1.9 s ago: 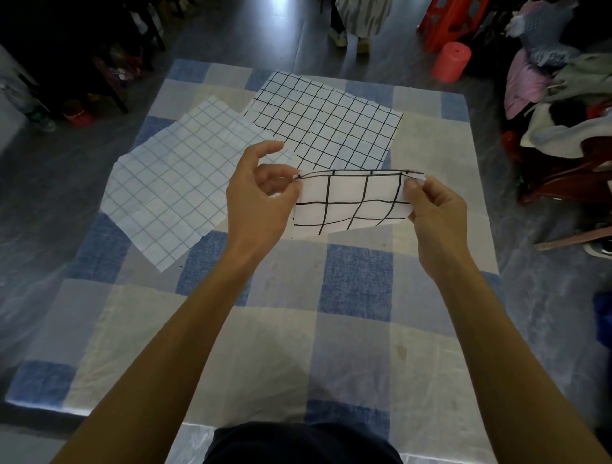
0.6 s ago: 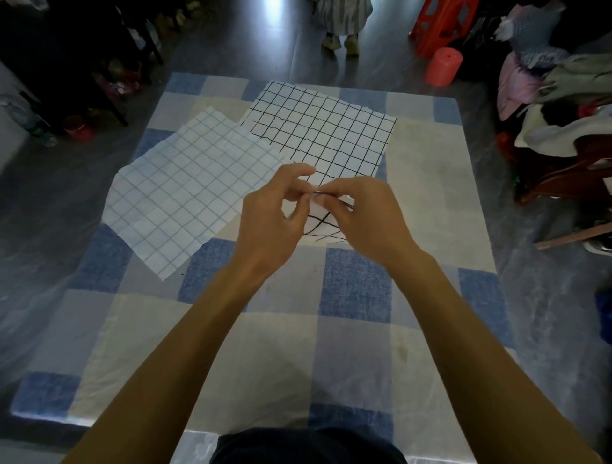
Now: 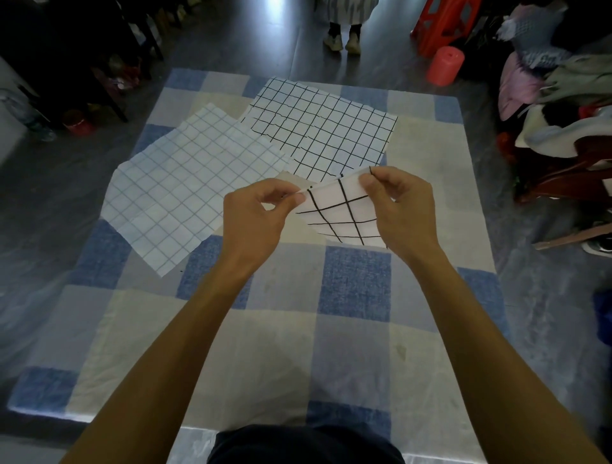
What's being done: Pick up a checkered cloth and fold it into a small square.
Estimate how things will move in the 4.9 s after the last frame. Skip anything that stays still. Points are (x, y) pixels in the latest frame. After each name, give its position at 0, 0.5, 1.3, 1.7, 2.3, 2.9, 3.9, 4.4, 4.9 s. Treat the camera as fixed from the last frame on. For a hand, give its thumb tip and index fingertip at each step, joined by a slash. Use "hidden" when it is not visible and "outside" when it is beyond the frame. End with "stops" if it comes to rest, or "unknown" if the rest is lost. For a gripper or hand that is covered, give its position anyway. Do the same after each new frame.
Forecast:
white cloth with black grid: (342, 210) (335, 221) (323, 226) (317, 235) (319, 234) (335, 229) (323, 274) (323, 259) (319, 182)
left hand: (302, 192)/(303, 189) (305, 194)/(311, 188) (297, 206)/(301, 201) (293, 215)/(295, 210) (285, 255)/(286, 257) (291, 226)/(286, 205) (310, 232)/(318, 230) (320, 226)/(323, 224) (294, 168)/(291, 168)
right hand: (364, 173)/(359, 169) (343, 187)/(356, 160) (317, 183)/(319, 173) (303, 180)/(303, 183) (314, 179)/(318, 182) (332, 194)/(333, 198) (306, 243)/(304, 204) (308, 229)/(304, 196) (340, 173)/(342, 168)

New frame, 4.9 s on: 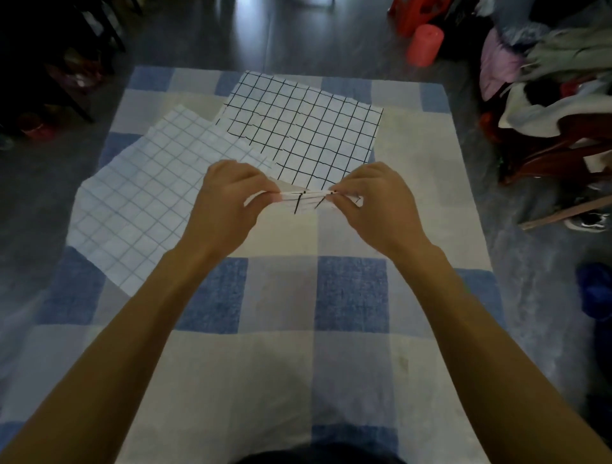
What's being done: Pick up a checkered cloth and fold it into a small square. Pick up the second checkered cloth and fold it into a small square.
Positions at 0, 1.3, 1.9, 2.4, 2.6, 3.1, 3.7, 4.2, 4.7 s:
white cloth with black grid: (306, 200) (303, 267) stops
white cloth with black grid: (155, 196) (155, 196) (155, 196) (155, 196) (156, 202) (139, 214) (203, 227) (279, 293) (259, 353)
left hand: (277, 191)/(273, 189) (250, 317)/(247, 305) (116, 309)/(117, 300) (128, 301)/(129, 291) (128, 292)/(127, 297) (105, 275)/(115, 277) (94, 291)/(98, 291) (166, 394)/(163, 387) outside
right hand: (329, 191)/(331, 184) (302, 304)/(295, 297) (167, 312)/(173, 309) (106, 319)/(111, 312) (122, 318)/(130, 311) (137, 292)/(129, 283) (252, 291)/(253, 286) (388, 382)/(385, 373) outside/(376, 448)

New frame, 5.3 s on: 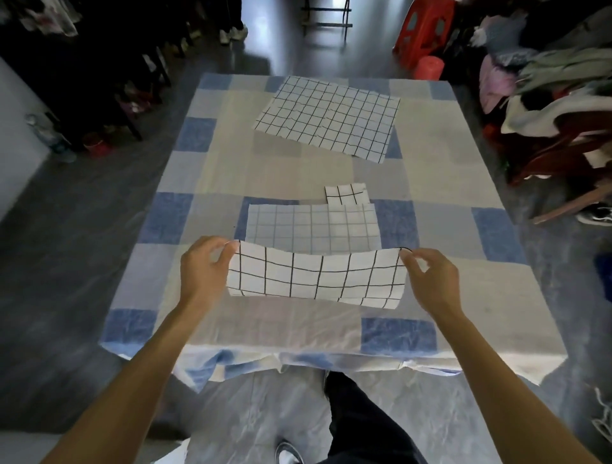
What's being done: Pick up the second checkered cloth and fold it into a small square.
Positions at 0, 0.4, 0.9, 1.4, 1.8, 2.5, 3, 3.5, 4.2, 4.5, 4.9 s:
white cloth with black grid: (314, 260) (311, 254) (311, 253) (311, 248) (308, 245) (310, 247) (313, 245) stops
left hand: (235, 243)/(233, 244) (253, 191)/(251, 198) (275, 210)/(267, 202) (298, 263)/(293, 247) (322, 280)/(326, 264) (313, 282)/(319, 273) (310, 294)/(299, 266) (295, 296)/(291, 270) (299, 293)/(296, 273) (260, 293)/(252, 277) (282, 286)/(275, 264)
right hand: (404, 251)/(407, 253) (383, 199)/(381, 208) (364, 207)/(371, 200) (352, 252)/(362, 241) (384, 286)/(389, 273) (388, 283)/(392, 274) (333, 296)/(339, 274) (290, 292)/(295, 272) (302, 293)/(308, 273) (339, 300)/(347, 279) (322, 292)/(333, 272)

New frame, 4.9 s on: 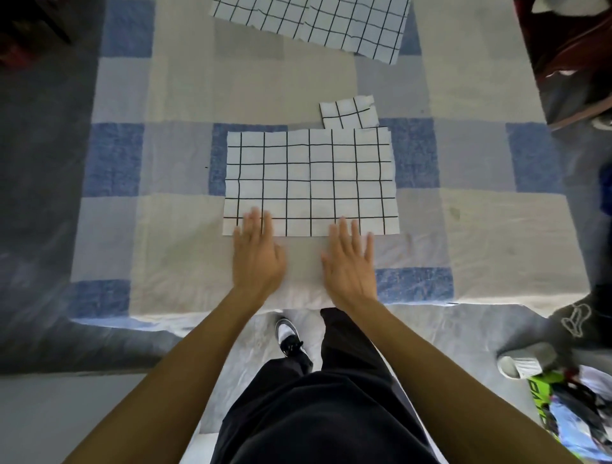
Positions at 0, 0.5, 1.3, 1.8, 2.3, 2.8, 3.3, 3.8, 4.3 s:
white cloth with black grid: (310, 181) (311, 181) (311, 180) (312, 180) (350, 161) (397, 158) (402, 132) (390, 158) (383, 170)
left hand: (276, 242)/(264, 214) (260, 246)/(244, 229) (342, 229)/(334, 230) (346, 235)/(339, 225) (407, 169)/(428, 142) (396, 92)/(398, 84) (372, 60)/(367, 61) (332, 152)/(337, 144) (325, 179)/(330, 169)
right hand: (325, 249)/(337, 221) (364, 251)/(372, 228) (392, 226)/(390, 231) (389, 218)/(389, 218) (446, 181)/(436, 175) (481, 107)/(471, 105) (475, 84)/(473, 81) (438, 174)/(441, 168) (428, 218)/(421, 207)

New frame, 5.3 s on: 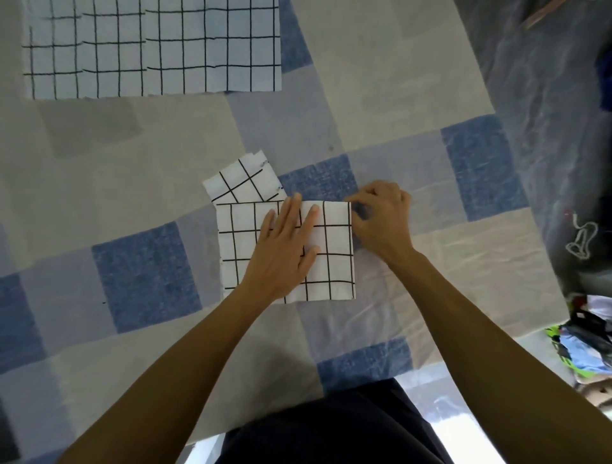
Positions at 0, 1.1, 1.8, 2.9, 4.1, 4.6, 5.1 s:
white cloth with black grid: (286, 251) (279, 251) (280, 251) (208, 246) (43, 449) (41, 418) (42, 400)
left hand: (315, 244)/(310, 206) (251, 235)/(231, 204) (248, 228)/(231, 196) (140, 210)/(110, 176) outside/(17, 394) outside outside
right hand: (349, 210)/(348, 204) (300, 231)/(315, 195) (312, 234)/(327, 197) (199, 220)/(238, 236) outside outside outside

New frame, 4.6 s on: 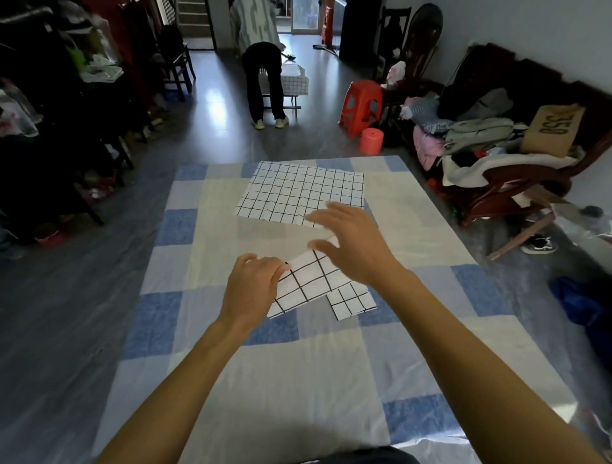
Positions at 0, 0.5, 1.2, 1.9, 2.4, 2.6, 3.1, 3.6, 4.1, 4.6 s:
white cloth with black grid: (306, 279) (317, 266) (318, 240) (313, 239) (317, 241) (322, 244) (303, 273) (304, 268) (300, 263) (301, 261)
left hand: (282, 263)/(282, 269) (278, 243)/(274, 253) (291, 228)/(282, 221) (294, 230)/(293, 234) (299, 256)/(296, 266) (291, 258)/(293, 264) (296, 253)/(299, 249) (289, 240)/(285, 229) (293, 237)/(284, 225) (292, 234)/(291, 222)
right hand: (309, 239)/(306, 218) (321, 232)/(320, 236) (332, 223)/(326, 228) (325, 222)/(319, 225) (343, 215)/(332, 221) (347, 222)/(340, 222) (301, 253)/(295, 243) (306, 244)/(305, 244) (307, 242)/(304, 240) (306, 235)/(301, 235)

